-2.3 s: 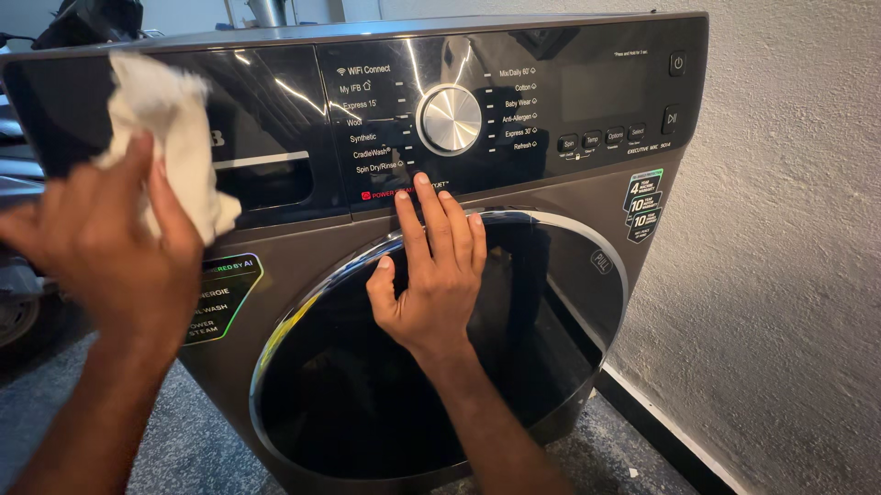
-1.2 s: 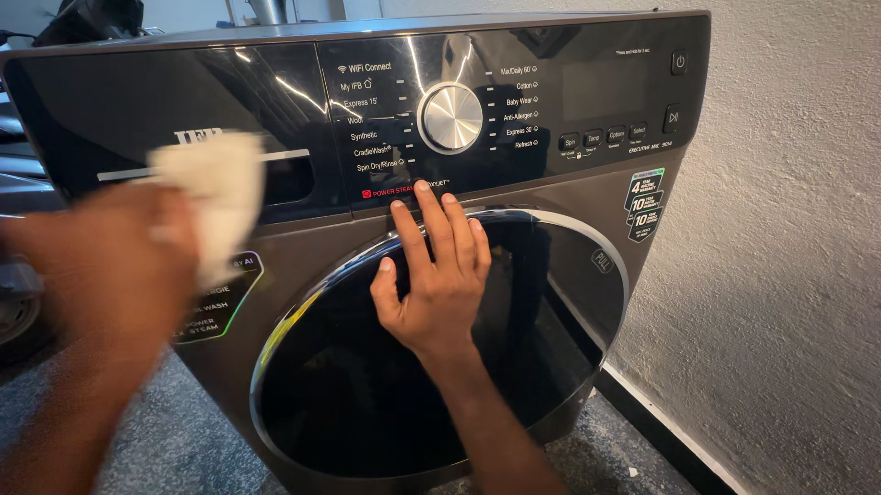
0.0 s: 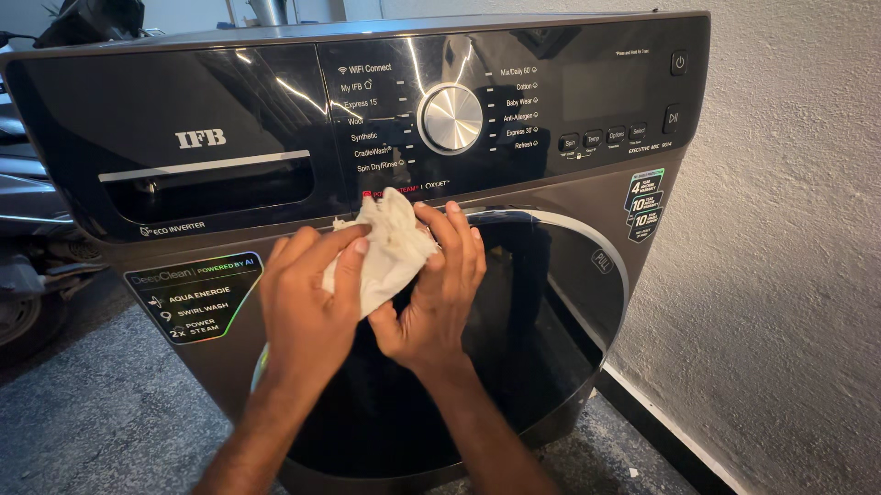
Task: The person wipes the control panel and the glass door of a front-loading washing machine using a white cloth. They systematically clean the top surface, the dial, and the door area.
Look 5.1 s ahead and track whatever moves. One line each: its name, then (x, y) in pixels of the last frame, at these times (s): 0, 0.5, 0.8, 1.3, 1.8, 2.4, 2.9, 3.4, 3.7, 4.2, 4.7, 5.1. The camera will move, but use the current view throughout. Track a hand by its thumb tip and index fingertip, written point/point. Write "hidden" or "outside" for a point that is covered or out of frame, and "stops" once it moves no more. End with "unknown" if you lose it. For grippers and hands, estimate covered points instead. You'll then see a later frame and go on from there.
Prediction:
white cloth: (387, 247) (424, 243) (461, 232) (502, 228) (405, 238) (544, 254) (461, 295) (394, 303) (549, 273) (468, 269) (376, 281) (368, 277)
left hand: (350, 232)/(356, 221) (348, 264)/(332, 249) (371, 268)/(334, 256) (339, 283)/(312, 272) (330, 284)/(308, 278) (325, 287)/(308, 278) (324, 296)/(307, 277) (328, 305)/(308, 277) (327, 302)/(308, 279) (319, 309)/(305, 276) (320, 316)/(302, 275) (430, 317)/(410, 256)
right hand: (374, 277)/(415, 220) (444, 249)/(443, 221) (445, 241)/(459, 211) (480, 212)/(494, 204) (388, 220)/(410, 220) (530, 235)/(567, 214) (454, 296)/(476, 267) (380, 328)/(423, 280) (522, 266)/(588, 258) (446, 291)/(486, 249) (374, 303)/(376, 253) (369, 295)/(406, 233)

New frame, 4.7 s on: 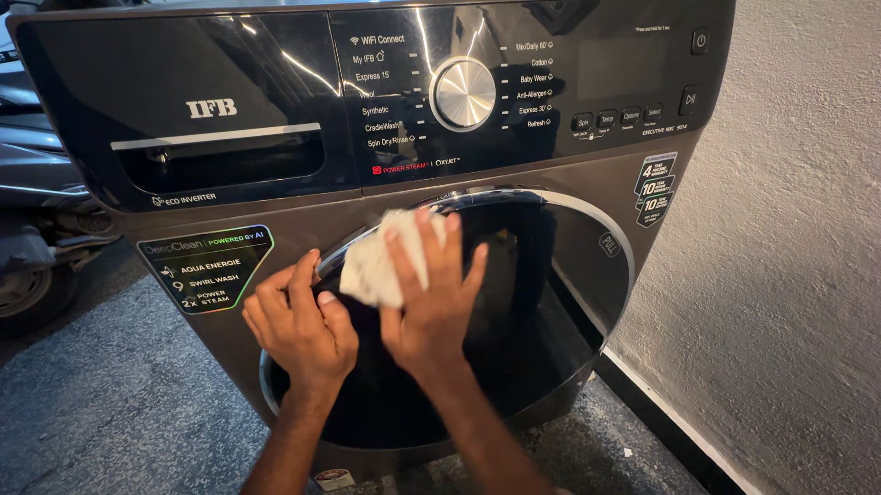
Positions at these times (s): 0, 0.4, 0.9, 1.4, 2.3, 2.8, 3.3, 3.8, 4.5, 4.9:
white cloth: (387, 260) (379, 255) (352, 270) (496, 208) (520, 214) (500, 214) (492, 211) (589, 229) (573, 222) (619, 262)
left hand: (330, 294)/(311, 253) (442, 297)/(423, 234) (366, 259)/(362, 227) (508, 195)/(496, 167) (467, 211)/(441, 194) (455, 203)/(436, 192) stops
right hand: (384, 282)/(387, 231) (379, 274)/(417, 211) (448, 240)/(481, 178) (480, 224)/(503, 180) (535, 200)/(549, 180) (489, 204)/(518, 188) (480, 189)/(506, 182) (592, 197)/(601, 205) (580, 190)/(590, 206) (636, 230)/(625, 239)

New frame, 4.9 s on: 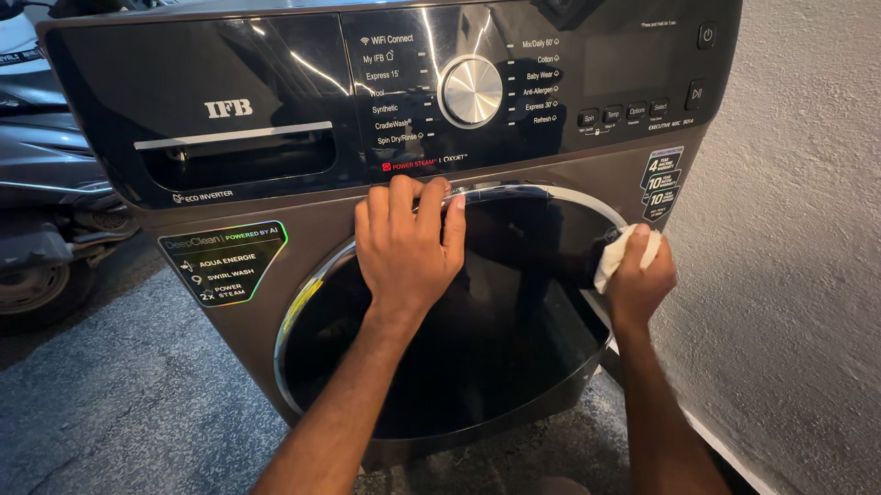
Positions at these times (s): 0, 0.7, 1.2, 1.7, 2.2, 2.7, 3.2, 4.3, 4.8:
white cloth: (624, 254) (487, 248) (482, 244) (540, 223) (605, 225) (473, 281) (407, 289) (613, 234) (591, 225)
left hand: (460, 196)/(440, 184) (450, 198)/(441, 186) (453, 201)/(445, 184) (451, 204)/(443, 185) (449, 211)/(443, 184) (446, 227)/(440, 186) (362, 256)/(346, 241) (321, 265)/(319, 263) (322, 264)/(321, 263)
right hand: (641, 223)/(630, 232) (481, 240)/(492, 208) (464, 253)/(489, 213) (540, 222)/(596, 200) (586, 223)/(656, 220) (469, 298)/(489, 258) (381, 309)/(435, 268) (584, 225)/(638, 225) (542, 225)/(617, 217)

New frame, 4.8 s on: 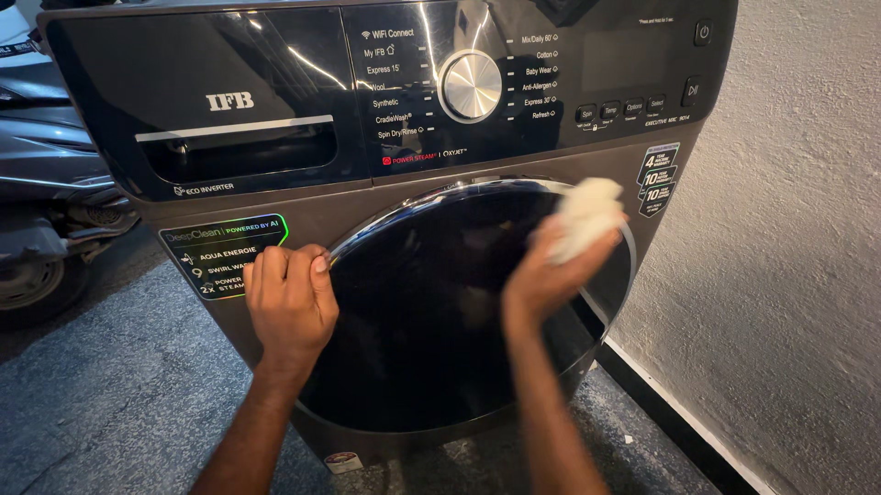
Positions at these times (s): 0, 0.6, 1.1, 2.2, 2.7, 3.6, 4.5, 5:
white cloth: (586, 217) (569, 296) (584, 323) (584, 191) (584, 347) (586, 247) (546, 231) (560, 280)
left hand: (321, 254)/(321, 254) (359, 242)/(353, 211) (467, 223)/(455, 179) (466, 221)/(455, 179) (465, 219)/(454, 177) (467, 222)/(456, 179) (484, 280)/(504, 236) (487, 283)/(503, 236)
right hand: (538, 217)/(612, 210) (539, 278)/(591, 278) (565, 304)/(597, 305) (554, 222)/(612, 213) (574, 320)/(591, 321) (561, 270)/(590, 261) (521, 261)/(559, 242) (531, 299)/(570, 290)

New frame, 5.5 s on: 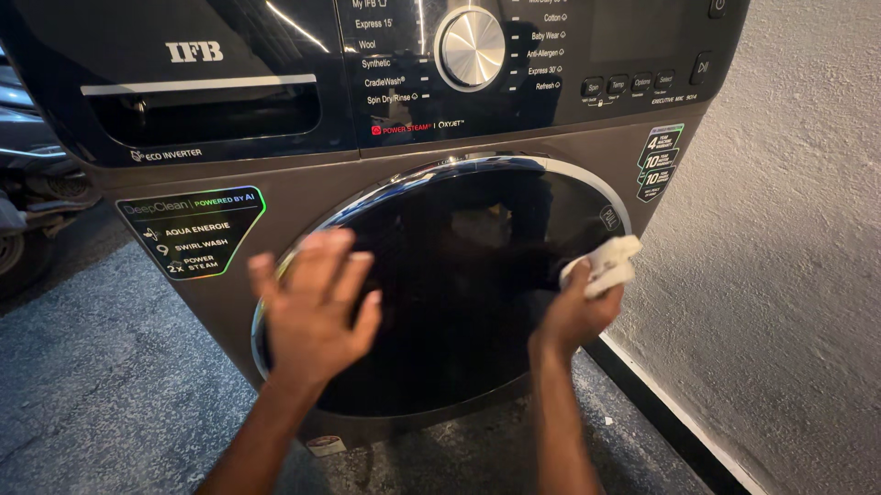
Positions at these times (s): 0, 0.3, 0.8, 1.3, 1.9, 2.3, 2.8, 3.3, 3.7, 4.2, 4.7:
white cloth: (604, 265) (351, 297) (571, 237) (545, 252) (381, 297) (487, 229) (437, 206) (322, 321) (322, 324) (323, 336) (333, 338)
left hand: (379, 289)/(367, 250) (337, 302)/(306, 275) (321, 311)/(299, 282) (317, 316)/(295, 286) (314, 318)/(291, 290) (313, 319)/(289, 290) (311, 321)/(275, 297) (319, 311)/(273, 299) (309, 348)/(274, 313) (302, 365)/(273, 330) (331, 384)/(271, 330)
right hand: (574, 255)/(602, 250) (373, 320)/(387, 286) (537, 250)/(571, 242) (526, 273)/(539, 257) (400, 313)/(403, 286) (463, 260)/(509, 247) (412, 249)/(427, 213) (336, 342)/(319, 321) (326, 343)/(319, 328) (339, 360)/(317, 342) (363, 359)/(330, 347)

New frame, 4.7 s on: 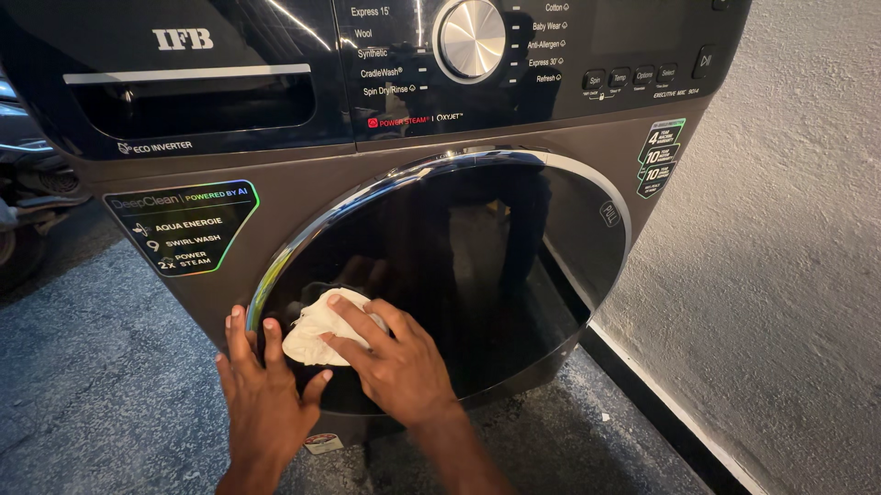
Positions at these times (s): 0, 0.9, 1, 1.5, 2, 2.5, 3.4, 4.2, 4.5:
white cloth: (330, 327) (305, 322) (291, 346) (283, 340) (282, 340) (350, 302) (617, 269) (595, 249) (598, 278)
left hand: (327, 374)/(267, 319) (319, 363)/(238, 313) (308, 363)/(237, 314) (271, 347)/(260, 327) (284, 352)/(267, 328) (289, 330)/(272, 325) (395, 357)/(283, 309) (393, 352)/(288, 309) (395, 353)/(295, 305)
right hand: (360, 348)/(327, 336) (326, 340)/(310, 315) (309, 361)/(286, 343) (303, 345)/(281, 326) (313, 340)/(310, 315) (373, 316)/(396, 284) (593, 261)/(619, 258) (577, 256)/(600, 257) (579, 272)/(599, 277)

